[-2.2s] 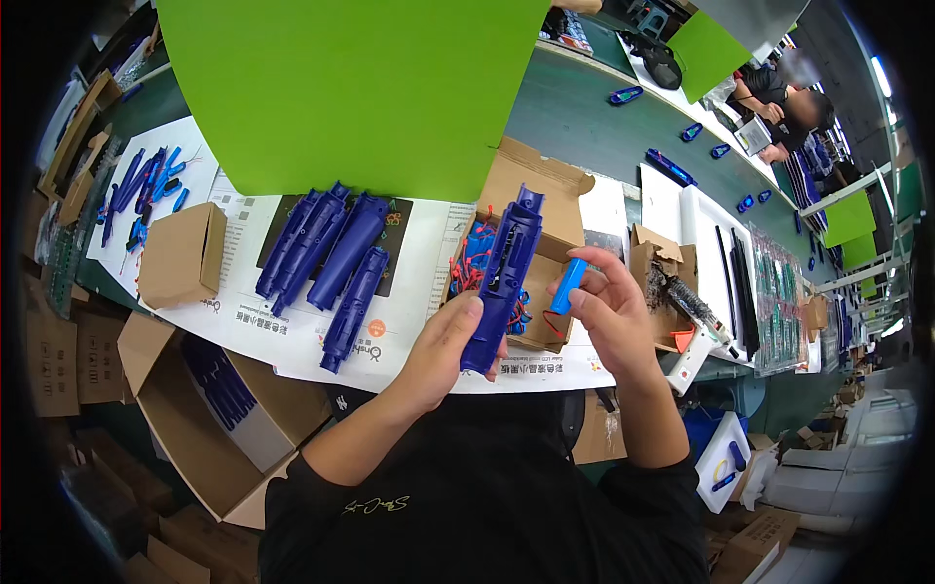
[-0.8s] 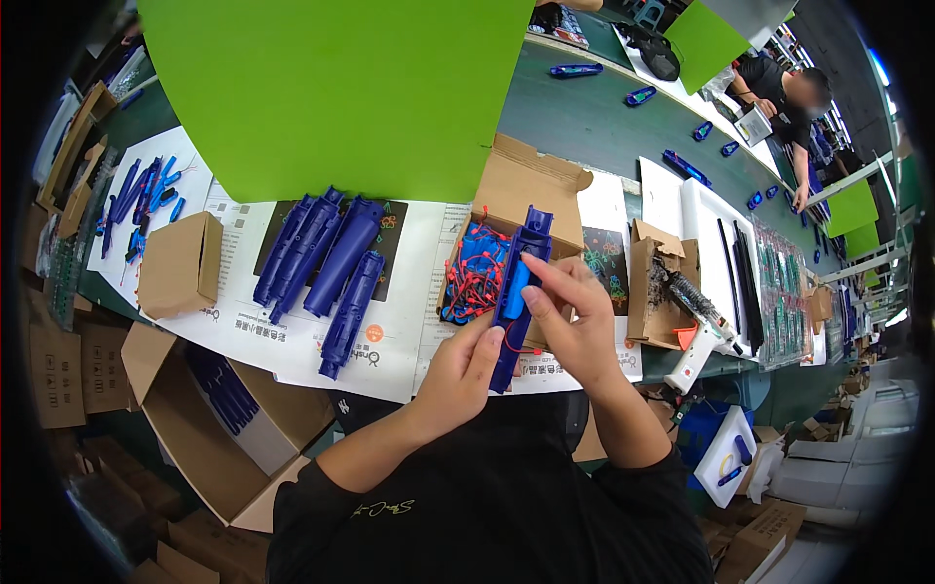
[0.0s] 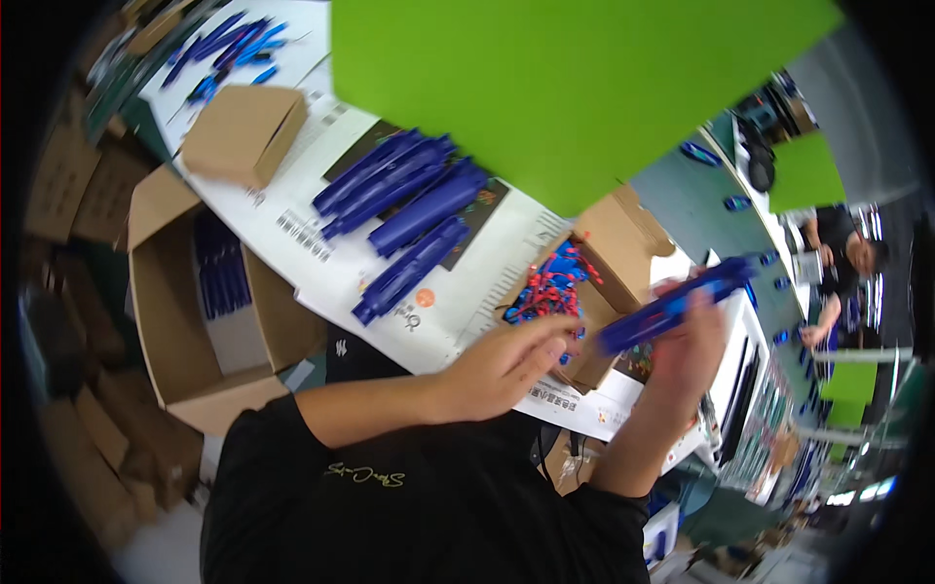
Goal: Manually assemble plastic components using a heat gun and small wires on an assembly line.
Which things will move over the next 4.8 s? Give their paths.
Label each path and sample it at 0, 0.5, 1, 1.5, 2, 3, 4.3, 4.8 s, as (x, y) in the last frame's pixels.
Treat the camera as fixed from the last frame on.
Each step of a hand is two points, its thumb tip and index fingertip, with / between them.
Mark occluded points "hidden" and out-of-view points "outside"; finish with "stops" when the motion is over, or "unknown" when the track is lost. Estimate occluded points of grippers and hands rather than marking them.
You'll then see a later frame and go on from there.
dark blue plastic shell: (676, 305) (679, 191) (687, 189) (687, 189) (692, 200) (723, 245) stops
dark blue plastic shell: (412, 270) (415, 265) (543, 379) (509, 332) (437, 295) (442, 299) (448, 296) (470, 286)
light blue battery with wires: (671, 308) hidden hidden hidden hidden (727, 244) stops
white hot glue gun: (702, 421) (702, 421) (702, 421) (702, 421) (702, 421) (702, 421) (713, 420) (756, 437)
left hand: (556, 344)/(563, 338) (404, 300)/(384, 271) (509, 384)/(545, 301) (508, 349)/(521, 303) (415, 266)/(458, 274) (436, 271)/(457, 271) (436, 263)/(474, 279) (457, 256)/(500, 267)
right hand: (704, 287)/(695, 265) (691, 192)/(688, 197) (585, 428)/(601, 364) (621, 392)/(627, 373) (675, 186)/(691, 195) (716, 225)/(716, 227) (688, 442)/(696, 430) (728, 453)/(740, 430)

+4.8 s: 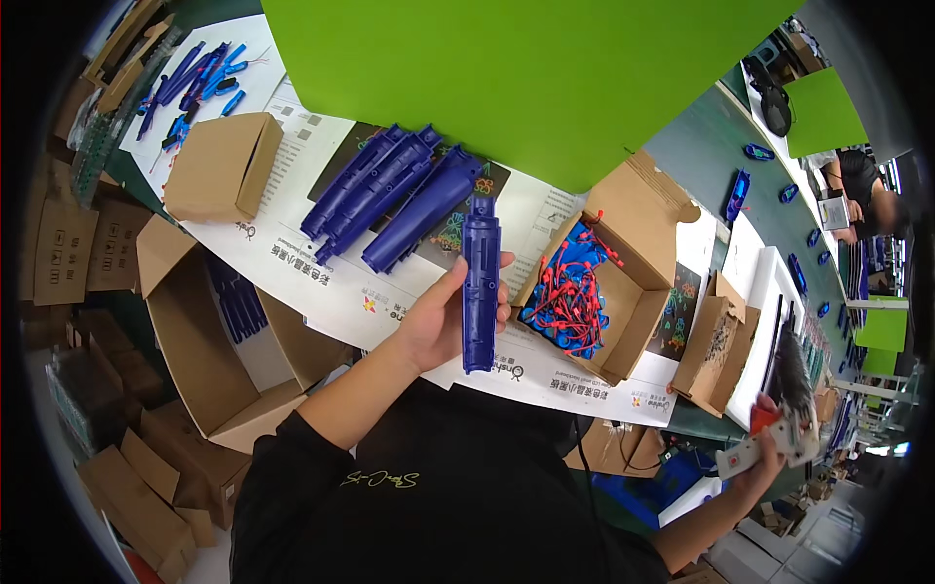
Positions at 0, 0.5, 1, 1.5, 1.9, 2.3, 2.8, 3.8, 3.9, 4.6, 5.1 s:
dark blue plastic shell: (481, 285) (476, 293) (479, 300) (485, 300) (484, 300) (485, 301) (487, 303) (468, 285) (454, 284) (475, 295) (479, 298)
white hot glue gun: (792, 413) (665, 355) (642, 325) (641, 354) (645, 347) (649, 335) (649, 336) (691, 320) (776, 330) (748, 397) (741, 397)
left hand: (461, 257)/(511, 259) (460, 259)/(514, 268) (466, 266)/(510, 288) (471, 269)/(517, 284) (468, 271)/(512, 284) (468, 269)/(514, 280) (467, 272)/(509, 292) (448, 263)/(497, 260) (432, 260)/(487, 254) (454, 264)/(509, 270) (461, 266)/(515, 274)
right hand: (764, 431)/(776, 404) (637, 397)/(634, 368) (605, 370)/(605, 354) (609, 395)/(607, 373) (613, 391)/(612, 371) (617, 382)/(615, 360) (620, 383)/(618, 352) (677, 364)/(677, 329) (750, 365)/(743, 329) (746, 404)/(734, 403) (746, 419)/(716, 428)

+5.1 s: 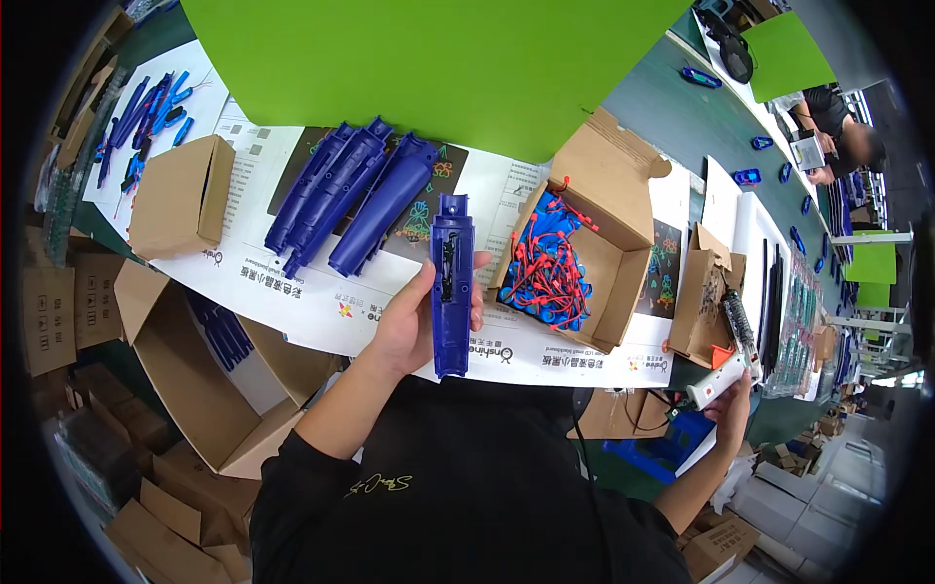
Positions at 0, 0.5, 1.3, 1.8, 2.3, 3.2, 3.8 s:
dark blue plastic shell: (451, 288) (563, 386) (653, 91) (679, 116) stops
dark blue plastic shell: (384, 204) (384, 204) (384, 204) (380, 212) (509, 253) (431, 284) (395, 277)
white hot glue gun: (741, 347) (743, 343) (743, 343) (743, 343) (743, 343) (743, 347) (754, 332)
left hand: (428, 258)/(486, 256) (545, 383)/(589, 375) (387, 230)/(367, 196) (370, 231)/(358, 201) (468, 275)/(506, 240) (450, 331)/(450, 254) (379, 290)/(418, 246)
right hand: (750, 368)/(720, 382) (659, 393)/(650, 345) (683, 93)/(670, 91) (710, 104)/(699, 105) (560, 287)/(551, 202) (731, 370)/(711, 373) (732, 371)/(739, 354)

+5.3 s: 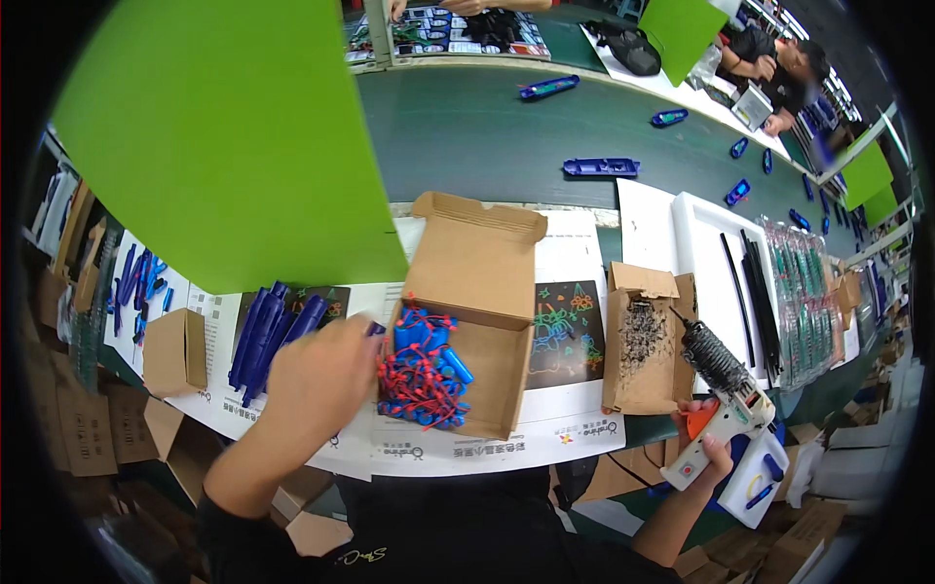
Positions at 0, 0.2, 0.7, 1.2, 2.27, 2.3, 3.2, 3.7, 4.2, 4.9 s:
dark blue plastic shell: (600, 168) (600, 168) (603, 141) (568, 398) (418, 385) (418, 384) (429, 327) (412, 335) (380, 342) (367, 347)
dark blue plastic shell: (371, 334) (366, 343) (353, 364) (341, 384) stops
light blue battery with wires: hidden hidden hidden hidden (464, 344) (464, 344) (492, 381) (475, 382) (439, 373) (414, 397)
white hot glue gun: (735, 397) (724, 399) (707, 376) stops
left hand: (387, 342)/(381, 319) (581, 200)/(579, 165) (588, 162)/(563, 139) (499, 435)/(482, 399) (386, 392)/(444, 412) (384, 391)/(441, 410) (472, 399)/(462, 363) (455, 396)/(452, 369) (423, 389)/(422, 365) (399, 404)/(396, 374)
right hand: (710, 439)/(709, 400) (698, 442)/(696, 402) (710, 398)/(685, 403) (650, 448)/(644, 446) (463, 352)/(469, 341) (466, 354)/(471, 339) (503, 388)/(499, 348) (531, 373)/(508, 365) (560, 386)/(528, 376) (583, 395)/(571, 400)

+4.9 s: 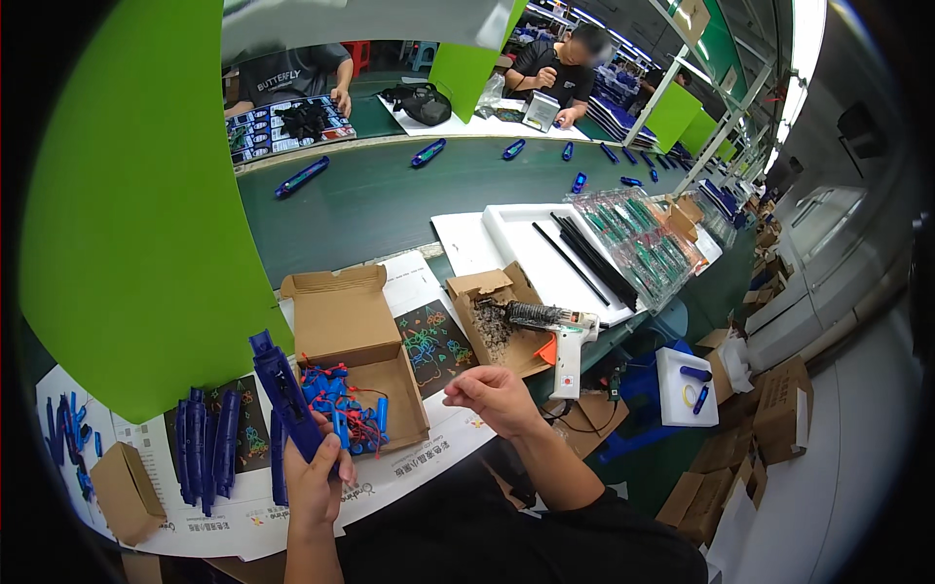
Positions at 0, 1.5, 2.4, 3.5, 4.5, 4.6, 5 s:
dark blue plastic shell: (289, 400) (315, 409) (343, 400) (370, 412) (338, 206) (344, 214) (367, 224)
dark blue plastic shell: (278, 457) (278, 457) (278, 457) (278, 457) (278, 457) (278, 457) (283, 438)
light blue battery with wires: (340, 429) (360, 444) (416, 437) (358, 407) (336, 199) (343, 206) (366, 219)
left hand: (332, 438)/(319, 418) (361, 461)/(346, 439) (368, 432)/(375, 426) (366, 427)/(393, 428) (357, 467)/(365, 448) (313, 480)/(306, 460) (295, 466)/(269, 451)
right hand: (466, 377)/(460, 384) (500, 402)/(495, 386) (430, 447)/(409, 410) (385, 403)/(374, 373) (381, 170)/(376, 182) (354, 195)/(365, 213) (382, 185)/(388, 180)

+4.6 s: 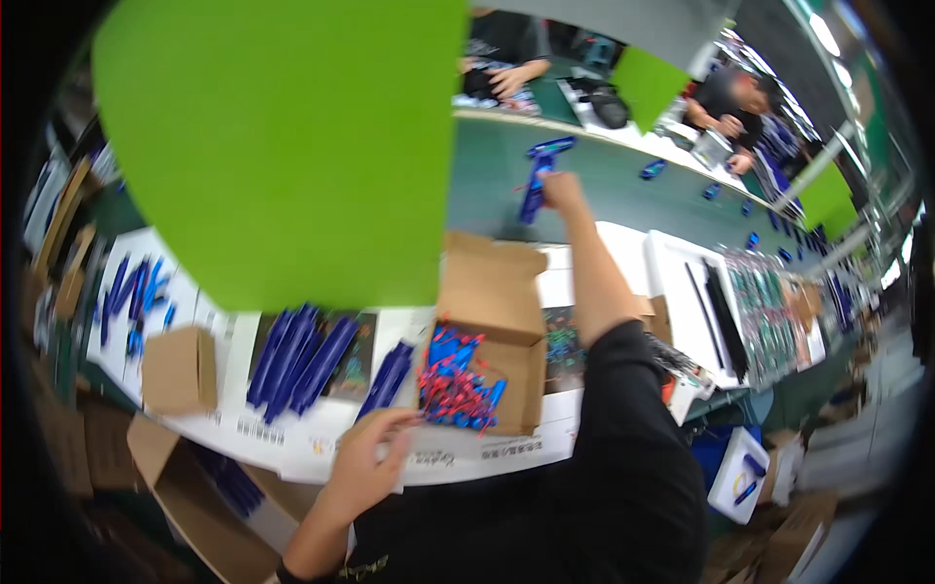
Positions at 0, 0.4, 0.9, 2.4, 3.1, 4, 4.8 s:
dark blue plastic shell: (536, 190) (572, 217) stops
dark blue plastic shell: (383, 387) (385, 378) (394, 377) (458, 384) (487, 387) (485, 386) (474, 386)
light blue battery with wires: (538, 182) (573, 213) stops
white hot glue gun: (687, 375) (687, 375) (687, 375) (733, 417) (624, 422) (623, 440) (659, 398)
left hand: (409, 435)/(410, 413) (384, 408)/(365, 384) (371, 373)/(413, 383) (427, 375)/(474, 391) (459, 375)/(500, 390) (456, 373)/(495, 406) (430, 375)/(475, 386)
right hand: (536, 171)/(540, 191) (571, 173)/(577, 170) (705, 419)/(695, 432) (714, 457)/(710, 407) (607, 477)/(596, 444) (611, 484)/(604, 487) (641, 450)/(643, 395)

